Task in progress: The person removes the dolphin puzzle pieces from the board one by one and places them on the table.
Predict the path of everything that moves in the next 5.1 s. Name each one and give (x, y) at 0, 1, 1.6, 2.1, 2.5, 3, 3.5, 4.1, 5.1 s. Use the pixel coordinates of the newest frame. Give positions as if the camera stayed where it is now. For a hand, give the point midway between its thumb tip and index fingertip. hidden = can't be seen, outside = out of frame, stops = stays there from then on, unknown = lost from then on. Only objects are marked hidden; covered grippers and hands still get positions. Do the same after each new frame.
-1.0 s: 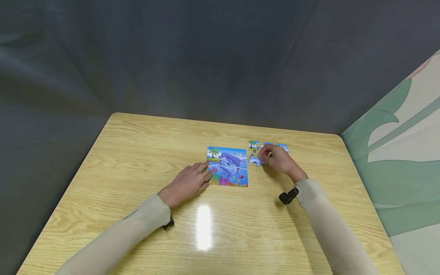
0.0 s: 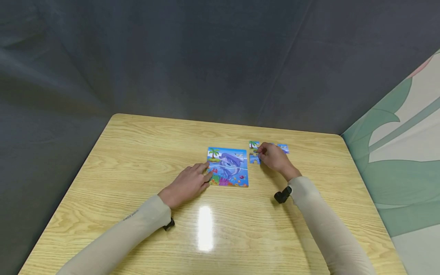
right hand: (264, 154) (263, 156) (249, 159) (237, 163) (234, 166) (234, 166) (234, 165) (232, 166) (233, 162)

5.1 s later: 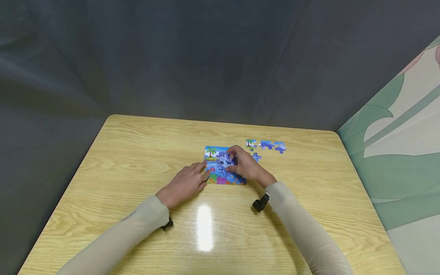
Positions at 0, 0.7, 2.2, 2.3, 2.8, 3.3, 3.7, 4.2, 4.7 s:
dolphin face puzzle piece: (225, 161) (224, 163) (254, 159) (256, 160) (265, 161) stops
right hand: (230, 161) (233, 165) (262, 157) (265, 157) (274, 157) stops

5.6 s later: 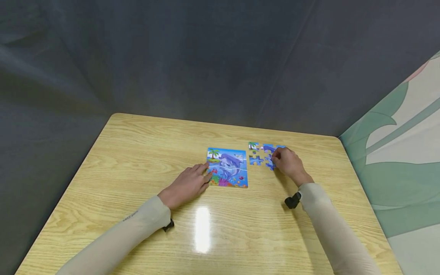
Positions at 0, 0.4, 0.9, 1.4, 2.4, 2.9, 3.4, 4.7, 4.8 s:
right hand: (278, 159) (274, 158) (260, 161) (249, 166) (246, 167) (246, 168) (247, 173) (248, 171) (250, 169)

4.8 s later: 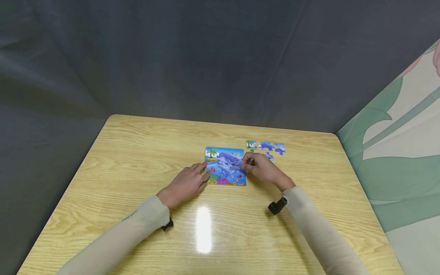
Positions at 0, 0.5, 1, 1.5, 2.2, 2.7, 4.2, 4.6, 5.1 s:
blue and purple edge puzzle piece: (236, 163) (245, 163) (261, 159) (277, 152) (285, 156) (285, 161) (282, 160) (281, 160) (277, 161)
right hand: (247, 167) (257, 162) (273, 161) (286, 158) (297, 157) (297, 161) (293, 164) (293, 164) (287, 161)

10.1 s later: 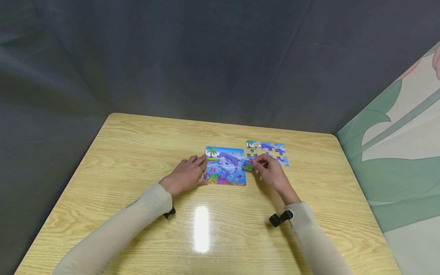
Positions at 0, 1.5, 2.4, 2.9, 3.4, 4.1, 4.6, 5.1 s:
coral and red fish corner puzzle piece: (248, 166) (256, 175) (254, 174) stops
right hand: (258, 163) (265, 173) (263, 170) (262, 170) (251, 170) (231, 174) (228, 175) (228, 175)

